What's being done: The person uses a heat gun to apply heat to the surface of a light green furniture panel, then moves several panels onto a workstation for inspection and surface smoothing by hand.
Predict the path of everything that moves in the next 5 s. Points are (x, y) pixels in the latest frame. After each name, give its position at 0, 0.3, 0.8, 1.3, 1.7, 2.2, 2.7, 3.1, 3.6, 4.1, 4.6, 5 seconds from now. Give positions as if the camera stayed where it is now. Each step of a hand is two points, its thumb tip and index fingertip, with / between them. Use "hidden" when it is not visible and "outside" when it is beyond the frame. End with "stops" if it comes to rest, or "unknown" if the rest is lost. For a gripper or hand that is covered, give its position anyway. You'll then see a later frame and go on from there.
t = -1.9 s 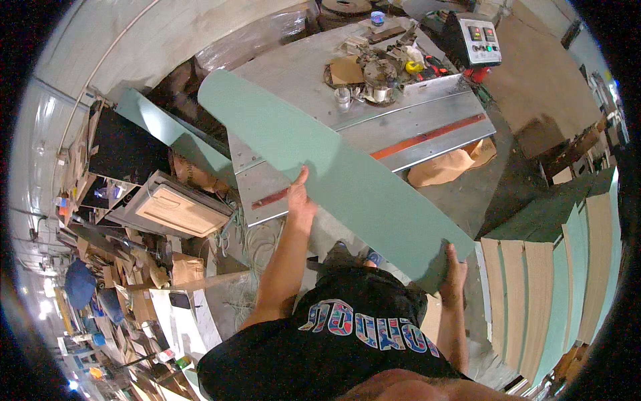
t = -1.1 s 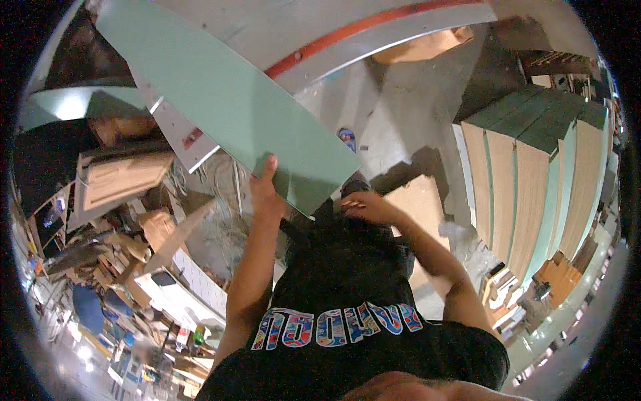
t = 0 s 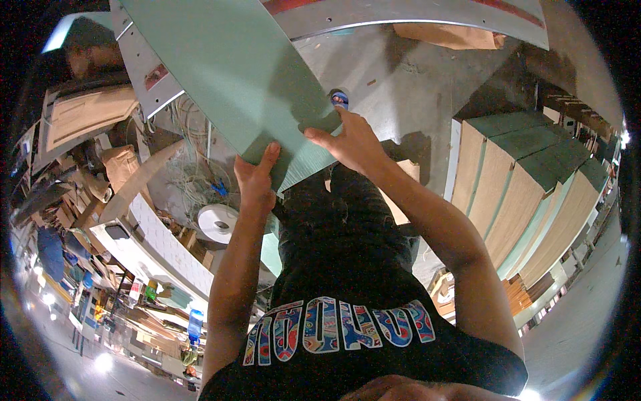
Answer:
light green panel with rounded end: (235, 75) (235, 78) (247, 88) (247, 87) (251, 89) (251, 87) (245, 71) (215, 25) outside hidden hidden (612, 244)
left hand: (277, 146)/(265, 136) (278, 146)/(265, 137) (276, 147)/(270, 140) (269, 171)/(265, 164) (268, 173)/(265, 165) (291, 153)/(274, 142) (293, 151)/(278, 142) (235, 101)/(236, 102) (207, 23)/(209, 21) unknown
right hand: (307, 134)/(321, 120) (308, 134)/(321, 118) (321, 151)/(327, 130) (351, 143)/(349, 137) (358, 140)/(351, 133) (314, 146)/(328, 133) (318, 145)/(330, 116) (297, 63)/(319, 71) (383, 68)/(398, 81) (463, 126)/(463, 114) (507, 171)/(505, 153) (505, 167)/(500, 160)

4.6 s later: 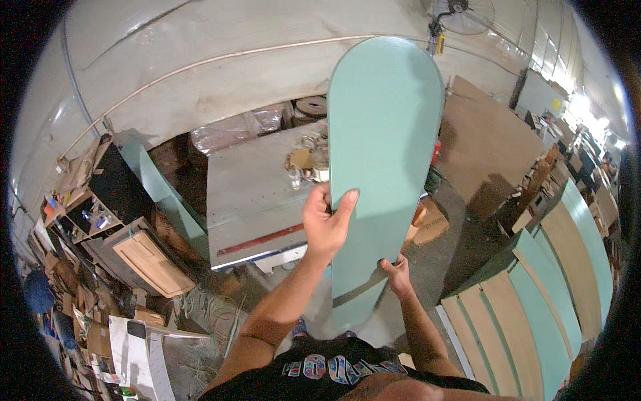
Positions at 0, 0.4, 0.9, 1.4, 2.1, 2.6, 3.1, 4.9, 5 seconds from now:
light green panel with rounded end: (379, 165) (449, 190) (462, 203) (457, 212) (456, 249) (492, 266) (514, 227) (498, 147) (492, 142)
left hand: (351, 194)/(344, 186) (444, 210)/(439, 191) (461, 223)/(460, 207) (452, 229)/(452, 213) (460, 239)/(458, 227) (482, 248)/(482, 240) (493, 209)/(487, 194) (474, 140)/(471, 141) (468, 133)/(465, 133)
right hand: (381, 259)/(380, 255) (401, 267)/(398, 268) (409, 273)/(404, 275) (408, 277)/(403, 278) (420, 292)/(417, 289) (468, 299)/(472, 297) (517, 242)/(526, 243) (561, 210)/(563, 215) (552, 198)/(552, 205)

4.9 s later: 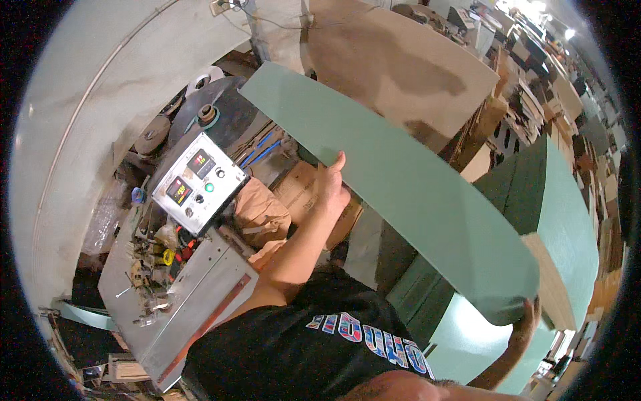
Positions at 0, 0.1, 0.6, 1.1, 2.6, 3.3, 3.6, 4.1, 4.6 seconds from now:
light green panel with rounded end: (401, 180) (385, 157) (328, 128) (283, 106) (283, 115) stops
blue and black heat gun: hidden hidden hidden hidden (419, 25) outside outside (361, 75) (357, 90)
left hand: (343, 152)/(342, 147) (330, 134)/(328, 129) (294, 124)/(295, 122) (297, 118)/(294, 124) (366, 152)/(365, 157) (375, 205)/(375, 209) (353, 201)/(352, 202) (344, 216)/(343, 220) (298, 146)/(291, 155)
right hand: (530, 300)/(535, 286) (523, 260)/(523, 255) (424, 166)/(425, 173) (359, 109)/(361, 120) (414, 27)/(411, 32) outside outside (367, 81)/(365, 76) (363, 93)/(358, 87)

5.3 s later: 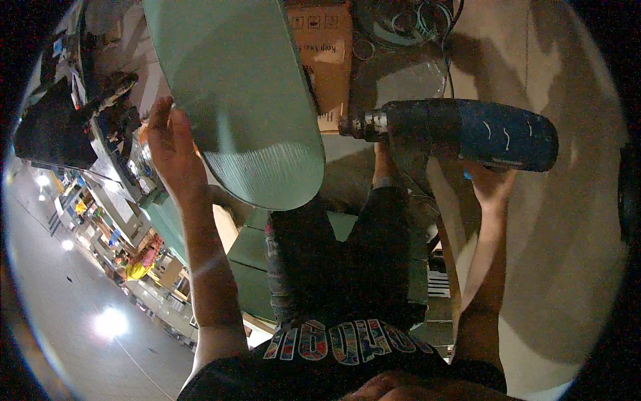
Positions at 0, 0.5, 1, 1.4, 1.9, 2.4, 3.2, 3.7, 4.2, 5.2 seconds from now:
light green panel with rounded end: (235, 85) (239, 82) (248, 91) (250, 96) (249, 99) (245, 95) (260, 100) (257, 105) (253, 98) (231, 77)
blue and black heat gun: (461, 130) (448, 107) (451, 98) (459, 108) (450, 121) (450, 92) (496, 128) (479, 197) (473, 197) (454, 103)
left hand: (177, 112)/(165, 100) (187, 152)/(188, 134) (252, 207)/(245, 188) (254, 202)/(257, 192) (265, 207)/(268, 195) (263, 205)/(260, 191) (269, 206)/(262, 186) (266, 207)/(261, 185) (266, 206)/(262, 186) (257, 208)/(242, 186)
right hand: (486, 155)/(489, 126) (464, 131)/(474, 110) (461, 124)/(476, 107) (463, 133)/(485, 104) (460, 141)/(478, 123) (457, 119)/(470, 98) (532, 160)/(557, 136) (521, 176)/(544, 152) (510, 182)/(532, 162) (464, 132)/(476, 118)

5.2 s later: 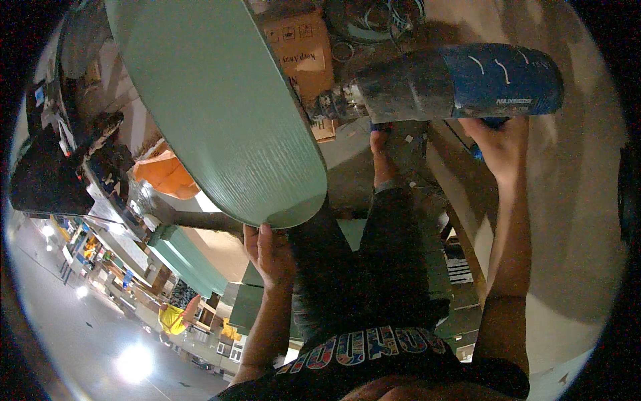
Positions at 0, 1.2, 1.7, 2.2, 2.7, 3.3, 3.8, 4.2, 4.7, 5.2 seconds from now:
light green panel with rounded end: (215, 100) (209, 95) (223, 104) (241, 117) (241, 119) (243, 123) (243, 119) (244, 117) (241, 114) (240, 113)
blue and black heat gun: (446, 83) (439, 105) (391, 90) (364, 75) (372, 90) (387, 123) (402, 164) (483, 146) (484, 196) (473, 213)
left hand: (266, 229)/(247, 210) (264, 225)/(258, 209) (218, 178)/(204, 160) (228, 169)/(209, 152) (229, 170)/(208, 152) (229, 171)/(210, 153) (231, 170)/(212, 152) (223, 183)/(218, 164) (211, 194)/(217, 174) (212, 199)/(224, 179)
right hand: (462, 111)/(471, 94) (450, 138)/(462, 108) (414, 142)/(423, 124) (375, 135)/(373, 98) (376, 153)/(386, 118) (392, 183)/(396, 151) (400, 227)/(419, 195) (512, 204)/(518, 179) (531, 203)/(545, 178) (528, 205)/(545, 180)

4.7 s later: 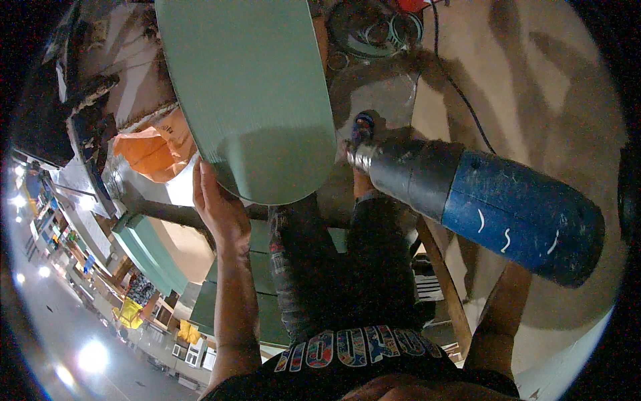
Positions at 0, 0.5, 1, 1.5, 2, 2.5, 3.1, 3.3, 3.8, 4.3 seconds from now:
light green panel with rounded end: (248, 88) (245, 89) (246, 91) (241, 85) (234, 76) (231, 73) (255, 94) (261, 102) (263, 106) (259, 101)
blue and black heat gun: (471, 195) (459, 212) (446, 226) (447, 209) (453, 151) (445, 158) (386, 126) (390, 122) (397, 145) (400, 171)
left hand: (201, 163)/(210, 146) (198, 171)/(214, 154) (200, 173)/(213, 152) (197, 177)/(210, 151) (207, 178)/(208, 158) (195, 181)/(200, 158) (234, 147)/(215, 130) (235, 148)/(219, 129) (234, 143)/(222, 134) (234, 141)/(223, 132)
right hand: (515, 201)/(527, 181) (512, 204)/(526, 184) (501, 198)/(518, 177) (493, 202)/(512, 180) (471, 185)/(484, 159) (463, 193)/(474, 167) (395, 169)/(402, 139) (397, 167)/(402, 137) (394, 187)/(403, 160) (396, 216)/(408, 195)

